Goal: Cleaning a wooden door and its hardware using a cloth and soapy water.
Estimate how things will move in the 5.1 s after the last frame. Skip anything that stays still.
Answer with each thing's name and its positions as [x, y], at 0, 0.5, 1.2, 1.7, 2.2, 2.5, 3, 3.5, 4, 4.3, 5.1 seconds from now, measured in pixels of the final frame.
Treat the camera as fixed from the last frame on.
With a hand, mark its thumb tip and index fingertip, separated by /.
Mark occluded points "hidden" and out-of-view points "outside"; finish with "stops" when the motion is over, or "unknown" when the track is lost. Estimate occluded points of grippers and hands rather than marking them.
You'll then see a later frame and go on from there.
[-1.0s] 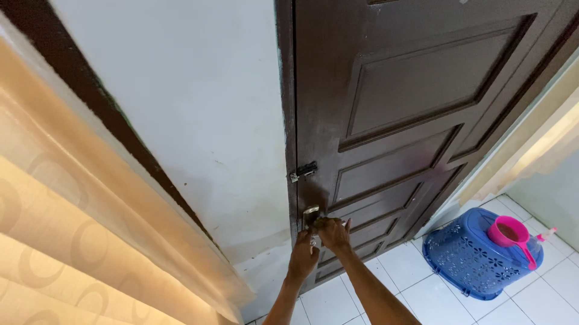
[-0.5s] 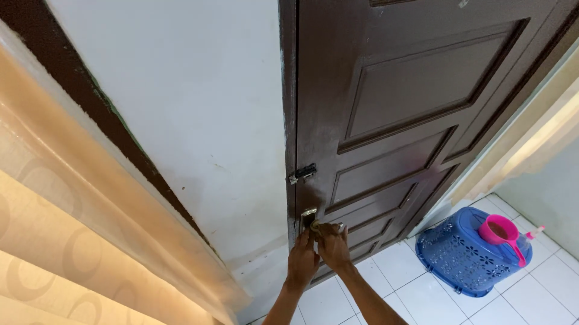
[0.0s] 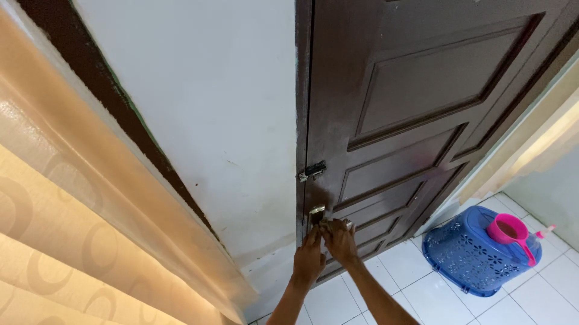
olive-yellow cleaning cloth: [325, 225] [326, 223] [324, 224] [333, 224] [348, 218] [331, 230] [336, 230] [324, 249] [309, 233] [313, 231] [315, 226]
left hand: [320, 254]/[319, 230] [319, 256]/[320, 231] [321, 258]/[322, 231] [320, 259]/[320, 229] [320, 258]/[317, 226] [319, 257]/[315, 225] [320, 257]/[315, 225] [327, 242]/[326, 242] [317, 232]/[299, 226] [321, 237]/[312, 227] [318, 238]/[316, 223]
right hand: [326, 231]/[325, 227] [326, 228]/[327, 222] [322, 238]/[328, 219] [345, 237]/[333, 221] [353, 230]/[350, 215] [339, 235]/[332, 231] [345, 228]/[339, 225] [332, 250]/[324, 247] [335, 234]/[332, 220] [333, 239]/[332, 220] [333, 241]/[332, 219]

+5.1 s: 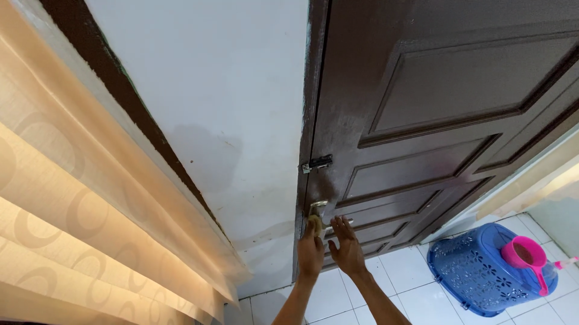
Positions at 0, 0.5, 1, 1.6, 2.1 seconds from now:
left hand: [316, 236]/[316, 220] [319, 239]/[317, 226] [321, 244]/[323, 227] stops

